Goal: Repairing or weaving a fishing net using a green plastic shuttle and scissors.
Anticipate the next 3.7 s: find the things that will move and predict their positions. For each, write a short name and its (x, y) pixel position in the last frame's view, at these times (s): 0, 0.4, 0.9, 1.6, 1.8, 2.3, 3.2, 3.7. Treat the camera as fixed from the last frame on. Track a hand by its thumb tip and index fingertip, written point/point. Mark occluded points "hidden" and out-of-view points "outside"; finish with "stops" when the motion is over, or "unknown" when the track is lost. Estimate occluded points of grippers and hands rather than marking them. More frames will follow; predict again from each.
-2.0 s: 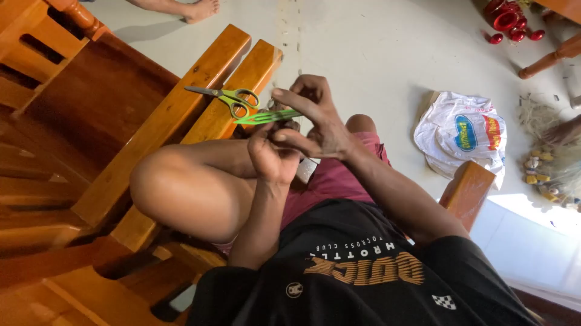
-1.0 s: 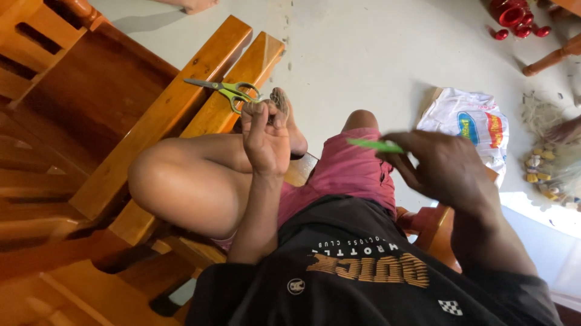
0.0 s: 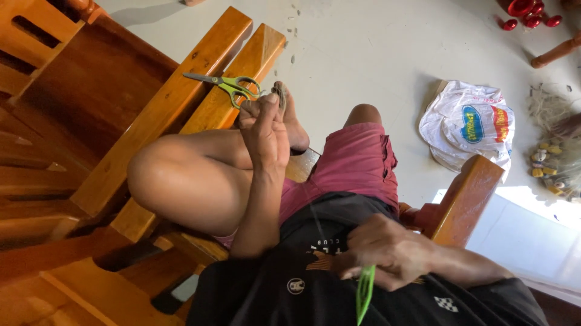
green plastic netting shuttle: (366, 283) (357, 259) (354, 240) (353, 134) (324, 111) (311, 98) (395, 130) (330, 134)
clear nylon fishing net: (270, 92) (268, 87) (283, 86) (272, 91) (277, 93) (288, 94) (278, 93) (281, 93)
left hand: (273, 100)/(258, 116) (271, 89)/(264, 106) (281, 92)/(289, 88) (281, 100)/(268, 104) (286, 100)/(272, 103) (307, 111)/(290, 112) (297, 102)/(278, 103) (287, 107)/(277, 109)
right hand: (348, 278)/(367, 277) (338, 257)/(324, 256) (341, 242)/(331, 241) (368, 135)/(361, 145) (332, 113)/(330, 110) (329, 103)/(330, 83) (391, 147)/(397, 139) (334, 133)/(332, 133)

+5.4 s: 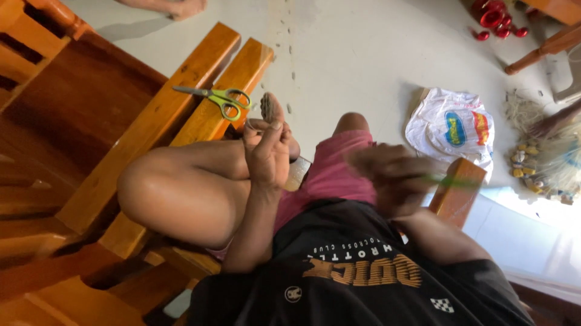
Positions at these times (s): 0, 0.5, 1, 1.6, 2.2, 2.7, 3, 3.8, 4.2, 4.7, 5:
green plastic netting shuttle: (440, 180) (372, 177) (350, 215) (339, 229) (336, 237) (445, 170) (453, 138) (337, 210) (305, 95) (299, 110) (294, 114)
clear nylon fishing net: (267, 114) (265, 117) (266, 119) (268, 115) (270, 118) (266, 116) (264, 113) (256, 109) (261, 115) stops
left hand: (280, 124)/(266, 130) (277, 129)/(264, 134) (283, 132)/(270, 134) (290, 133)/(276, 133) (298, 136)/(283, 137) (289, 134)/(274, 138) (278, 130)/(264, 138) (260, 117)/(254, 128) (267, 123)/(258, 131) (272, 128)/(262, 134) (281, 127)/(268, 125)
right hand: (391, 140)/(401, 141) (373, 185)/(359, 168) (356, 218)/(341, 212) (349, 230)/(330, 219) (348, 234)/(333, 233) (415, 177)/(409, 176) (421, 142)/(412, 153) (334, 173)/(317, 166) (318, 92)/(308, 78) (309, 104)/(307, 102) (302, 113)/(296, 100)

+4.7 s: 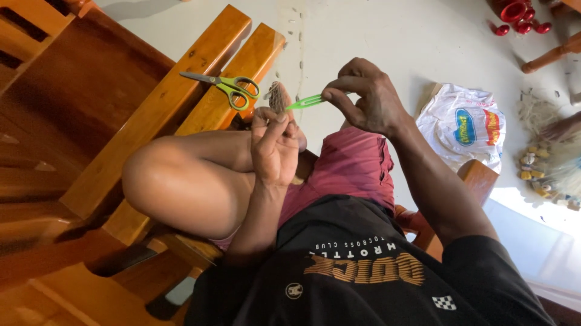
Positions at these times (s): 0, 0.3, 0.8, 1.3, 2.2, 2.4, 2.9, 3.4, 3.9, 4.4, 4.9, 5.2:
green plastic netting shuttle: (313, 100) (308, 104) (376, 93) (346, 100) (434, 77) (445, 112) (379, 162) (436, 120) (324, 102) (300, 120) (362, 122) (314, 223)
clear nylon fishing net: (276, 103) (275, 100) (275, 99) (277, 104) (265, 106) (265, 108) (274, 112) (271, 109) (275, 104) (293, 94) (266, 96) (265, 96)
left hand: (285, 118)/(273, 124) (294, 117)/(280, 115) (288, 117)/(279, 118) (274, 112)/(263, 122) (273, 121)/(254, 126) (275, 122)/(257, 125) (282, 125)/(262, 128) (268, 120)/(262, 121) (271, 121)/(266, 122) (268, 110)/(286, 112) (281, 116)/(263, 111) (293, 117)/(264, 112)
right hand: (324, 94)/(322, 91) (316, 103)/(311, 89) (372, 99)/(342, 88) (349, 122)/(354, 100) (417, 90)/(421, 102) (427, 127)/(429, 143) (380, 170)/(388, 179) (419, 136)/(421, 125) (334, 99)/(342, 90) (305, 124)/(304, 109) (348, 150)/(360, 134) (331, 217)/(316, 210)

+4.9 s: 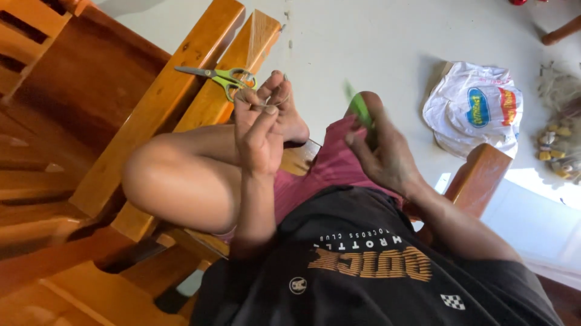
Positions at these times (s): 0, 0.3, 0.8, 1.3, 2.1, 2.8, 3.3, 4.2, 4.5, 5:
green plastic netting shuttle: (360, 110) (314, 216) (308, 140) (300, 80) (351, 219) (275, 231) (248, 237) (276, 254) (308, 245) (324, 120)
clear nylon fishing net: (259, 89) (258, 89) (260, 92) (268, 95) (277, 93) (283, 93) (283, 94) (287, 97) (292, 101) (278, 97)
left hand: (275, 109)/(257, 104) (288, 108)/(257, 105) (268, 98)/(259, 111) (266, 104)/(263, 111) (288, 111)/(269, 114) (303, 109)/(271, 117) (302, 108)/(273, 121) (313, 119)/(287, 125) (322, 123)/(297, 129) (279, 106)/(284, 117)
right hand: (347, 140)/(359, 123) (330, 210)/(316, 203) (321, 128)/(326, 119) (304, 67)/(331, 61) (319, 162)/(331, 151) (296, 218)/(272, 203) (272, 220)/(241, 201) (286, 236)/(260, 220) (311, 227)/(284, 218) (343, 125)/(338, 111)

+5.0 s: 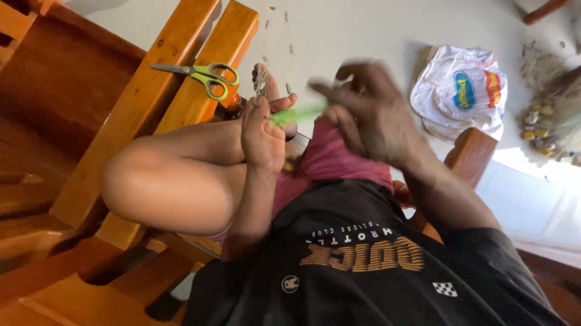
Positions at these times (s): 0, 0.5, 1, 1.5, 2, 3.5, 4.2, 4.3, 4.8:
green plastic netting shuttle: (307, 112) (307, 90) (291, 97) (304, 90) (299, 94) (301, 43) (456, 218) (415, 243) (330, 241)
left hand: (261, 100)/(267, 111) (254, 103)/(263, 110) (258, 104)/(261, 119) (249, 105)/(251, 114) (253, 109)/(251, 118) (265, 109)/(273, 113) (269, 111)/(266, 123) (274, 108)/(261, 124) (266, 95)/(251, 111)
right hand: (326, 116)/(320, 102) (320, 88)/(321, 76) (297, 109)/(292, 76) (323, 81)/(317, 58) (313, 86)/(309, 60) (289, 73)/(274, 68) (402, 208)/(379, 198) (384, 228)/(358, 223) (327, 227)/(313, 230)

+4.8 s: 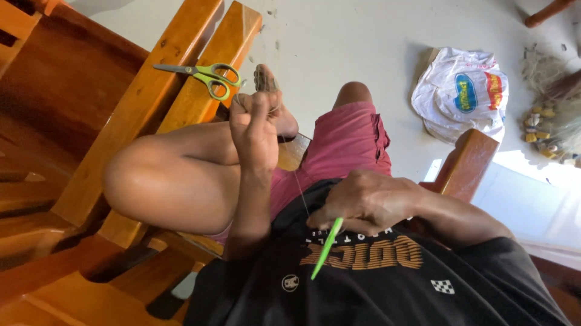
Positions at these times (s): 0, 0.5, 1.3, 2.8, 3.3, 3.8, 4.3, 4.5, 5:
green plastic netting shuttle: (330, 240) (335, 112) (362, 180) (293, 80) (293, 84) (275, 114) (295, 302) (340, 240) (308, 85)
clear nylon fishing net: (261, 90) (256, 92) (207, 73) (257, 94) (257, 92) (260, 87) stops
left hand: (268, 95)/(252, 110) (261, 108)/(256, 101) (211, 105)/(213, 97) (286, 113)/(258, 112) (288, 115)/(261, 112) (297, 119)/(278, 90) (287, 91)/(261, 92) (275, 90)/(253, 97) (255, 104)/(253, 100)
right hand: (327, 226)/(313, 229) (363, 111)/(333, 77) (367, 157)/(347, 149) (293, 72)/(314, 61) (294, 73)/(319, 65) (283, 125)/(268, 106) (301, 298)/(275, 299) (342, 245)/(326, 246) (322, 87)/(316, 79)

